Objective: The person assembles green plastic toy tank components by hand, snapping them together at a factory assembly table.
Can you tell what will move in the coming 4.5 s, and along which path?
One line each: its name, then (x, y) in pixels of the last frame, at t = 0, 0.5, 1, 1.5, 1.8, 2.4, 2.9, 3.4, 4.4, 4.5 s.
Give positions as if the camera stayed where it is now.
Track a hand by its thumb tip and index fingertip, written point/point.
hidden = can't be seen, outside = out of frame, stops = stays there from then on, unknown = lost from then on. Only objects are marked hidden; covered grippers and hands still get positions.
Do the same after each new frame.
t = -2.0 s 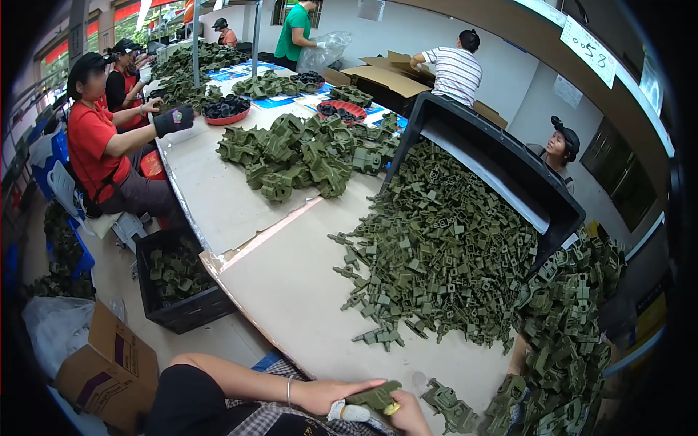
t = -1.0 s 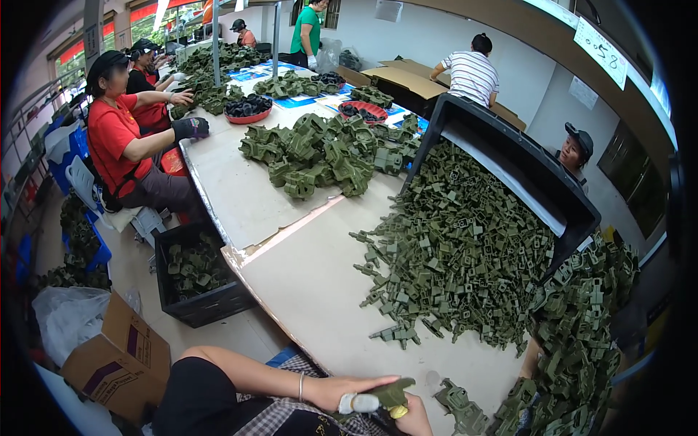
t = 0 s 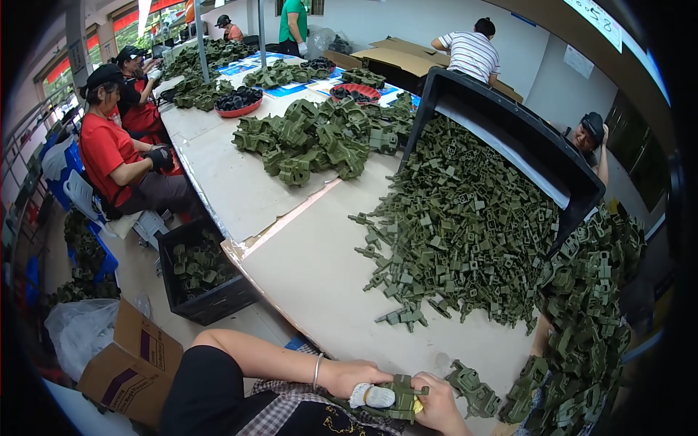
green toy body shell half: (395, 399) (400, 354) (356, 291) (409, 311) (436, 374) (432, 362) (358, 313) (379, 314) (375, 308) (372, 308)
green toy body shell half: (473, 389) (473, 389) (473, 389) (473, 389) (473, 389) (473, 389) (473, 389) (446, 339) (403, 319) (399, 321)
small green toy gun piece: hidden (439, 303) (428, 323) (386, 355) (382, 355) (374, 353) (368, 352) hidden hidden hidden
left hand: (376, 403)/(388, 392) (356, 372)/(376, 352) (324, 297)/(352, 313) (376, 323)/(396, 327) (392, 379)/(412, 337) (396, 376)/(402, 340) (344, 311)/(367, 304) (354, 299)/(391, 308) (380, 320)/(389, 311) (377, 318)/(384, 312)
right hand: (405, 394)/(407, 384) (417, 357)/(418, 347) (429, 343)/(434, 326) (392, 375)/(387, 359) (388, 370)/(393, 354) (367, 363)/(377, 343) (452, 398)/(481, 369) (404, 377)/(445, 355) (379, 359)/(413, 330) (374, 360)/(410, 331)

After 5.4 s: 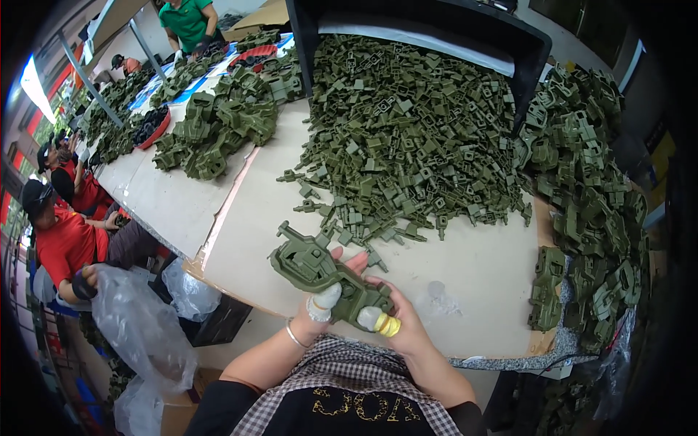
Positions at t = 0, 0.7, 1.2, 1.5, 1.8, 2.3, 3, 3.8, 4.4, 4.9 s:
green toy body shell half: (327, 281) (357, 298) (360, 303) (381, 282) (380, 286) (384, 296) (229, 117) hidden hidden hidden
green toy body shell half: (333, 272) (358, 300) (358, 306) (375, 279) (367, 282) (369, 284) (224, 108) hidden hidden hidden
green toy body shell half: (545, 289) (545, 289) (545, 289) (545, 289) (545, 289) (545, 289) (545, 289) (447, 269) (369, 323) (311, 297)
green toy body shell half: hidden hidden hidden (551, 290) (551, 290) (551, 290) (551, 290) (450, 267) (374, 312) (500, 281)
left hand: (337, 284)/(346, 255) (384, 295)/(389, 272) (387, 295)/(390, 281) (340, 285)/(347, 256) (351, 294)/(354, 267) (360, 307)/(360, 278) (194, 154)/(206, 148) (359, 270)/(373, 257) (349, 302)/(354, 277) (284, 264)/(310, 267)
right hand: (363, 319)/(376, 275) (390, 309)/(397, 266) (394, 309)/(397, 276) (421, 292)/(425, 257) (377, 292)/(380, 265) (381, 306)/(379, 272) (457, 296)/(477, 266) (434, 318)/(466, 292) (371, 315)/(398, 271) (492, 272)/(509, 250)

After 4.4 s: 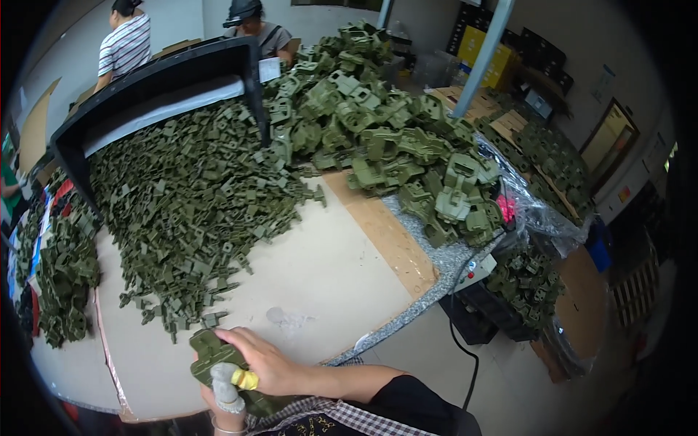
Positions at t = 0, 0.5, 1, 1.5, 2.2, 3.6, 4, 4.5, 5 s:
green toy body shell half: (231, 379) (198, 384) (202, 363) (242, 375) (271, 387) (178, 364) (180, 355) (203, 326) (274, 337)
green toy body shell half: (234, 367) (326, 270) (333, 273) stops
small green toy gun piece: hidden hidden (261, 254) (253, 353) hidden hidden hidden hidden hidden
small green toy gun piece: hidden hidden hidden hidden hidden (230, 303) (236, 307) (229, 362) hidden
left hand: (216, 371)/(209, 348) (161, 370)/(182, 360) (169, 339)/(201, 329) (250, 378)/(224, 343) (264, 392)/(268, 374) (171, 383)/(199, 369) (171, 379)/(199, 364) (196, 363)/(211, 342) (260, 383)/(227, 350)
right hand: (228, 372)/(219, 327) (313, 269)/(314, 241) (277, 269)/(274, 263) (265, 358)/(257, 351) (279, 374)/(268, 363) (245, 313)/(231, 302) (254, 322)/(244, 307) (255, 368)/(234, 369) unknown

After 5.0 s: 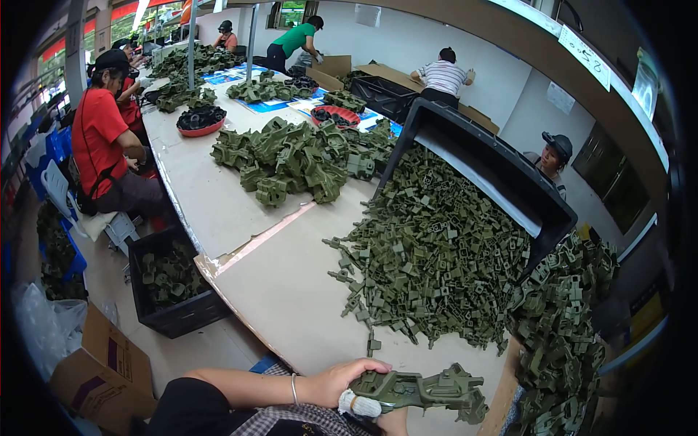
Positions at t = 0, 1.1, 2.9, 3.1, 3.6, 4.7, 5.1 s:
green toy body shell half: (420, 393) (376, 351) (351, 338) (350, 334) (349, 344) (354, 368) (353, 369)
green toy body shell half: (468, 393) (468, 393) (370, 349) (367, 348) (357, 342) (365, 367) (365, 369)
left hand: (371, 404)/(385, 368) (348, 352)/(364, 333) (356, 347)/(365, 337) (352, 350)/(357, 332) (361, 348)/(362, 336) (370, 373)/(381, 361) (369, 374)/(374, 364)

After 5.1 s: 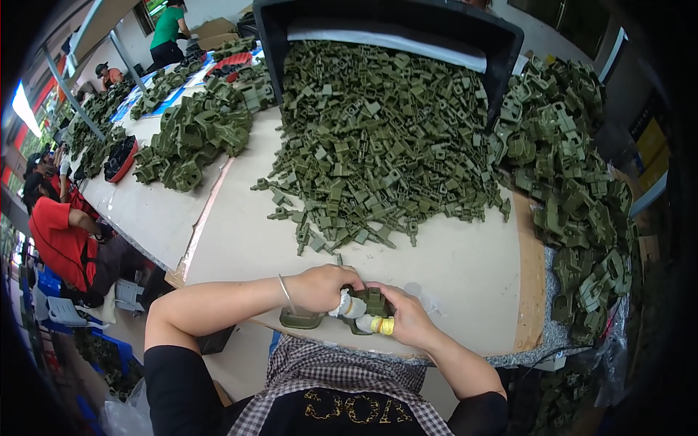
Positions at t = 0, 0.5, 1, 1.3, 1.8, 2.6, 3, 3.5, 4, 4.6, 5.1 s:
green toy body shell half: (336, 310) (347, 299) (350, 299) (348, 305) (237, 161) hidden hidden hidden hidden hidden hidden
green toy body shell half: (349, 304) (349, 289) (347, 288) (345, 295) (247, 156) hidden hidden hidden hidden hidden hidden
green toy body shell half: hidden hidden hidden hidden hidden (558, 257) (503, 278) (503, 278) (443, 267) (420, 271) (406, 289)
bunch of green toy shells: hidden hidden hidden hidden (605, 288) (605, 288) (605, 288) (554, 257) (540, 275) stops
left hand: (354, 308)/(359, 293) (311, 303)/(318, 274) (328, 298)/(331, 275) (327, 306)/(327, 278) (190, 181)/(200, 174) (260, 237)/(271, 232) (383, 280)/(387, 264) (437, 283)/(446, 245) (434, 284)/(438, 242) (423, 282)/(422, 247) (403, 268)/(408, 265)
right hand: (367, 323)/(370, 286) (381, 315)/(389, 273) (349, 303)/(344, 274) (346, 312)/(343, 280) (411, 291)/(429, 255) (533, 263)/(540, 251) (588, 304)/(606, 298) (558, 289)/(561, 286) (570, 325)/(590, 326) (576, 311)/(588, 318) (474, 373)/(482, 379)

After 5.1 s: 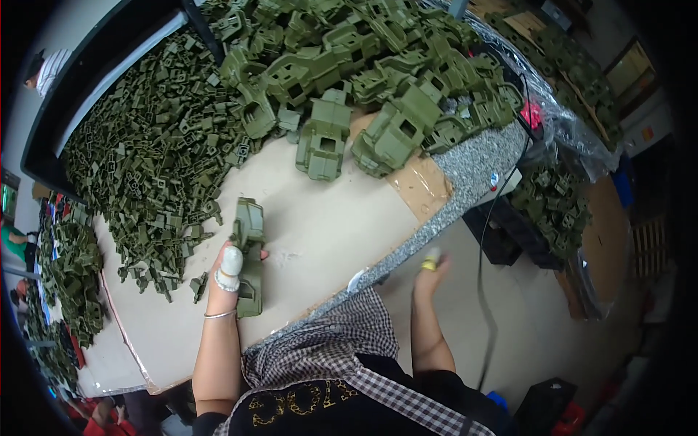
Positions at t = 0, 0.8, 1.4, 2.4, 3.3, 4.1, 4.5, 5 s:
green toy body shell half: (249, 257) (253, 294) (215, 286) (303, 178) stops
green toy body shell half: (390, 122) (390, 122) (390, 122) (396, 136) (206, 340) (210, 340) (179, 342) (197, 328)
green toy body shell half: (408, 133) (408, 133) (408, 133) (426, 132) (234, 332) (233, 335) (266, 264) (323, 237)
left hand: (227, 244)/(243, 232) (246, 296)/(240, 269) (210, 295)/(202, 273) (268, 218)/(267, 202) (201, 305)/(221, 287) (198, 312)/(199, 292) (146, 335)/(155, 311) (165, 302)/(194, 286)
right hand: (424, 254)/(441, 251) (269, 279)/(252, 244) (258, 308)/(240, 284) (436, 213)/(460, 172) (226, 340)/(194, 279) (204, 316)/(183, 284) (230, 262)/(227, 223) (231, 248)/(219, 226)

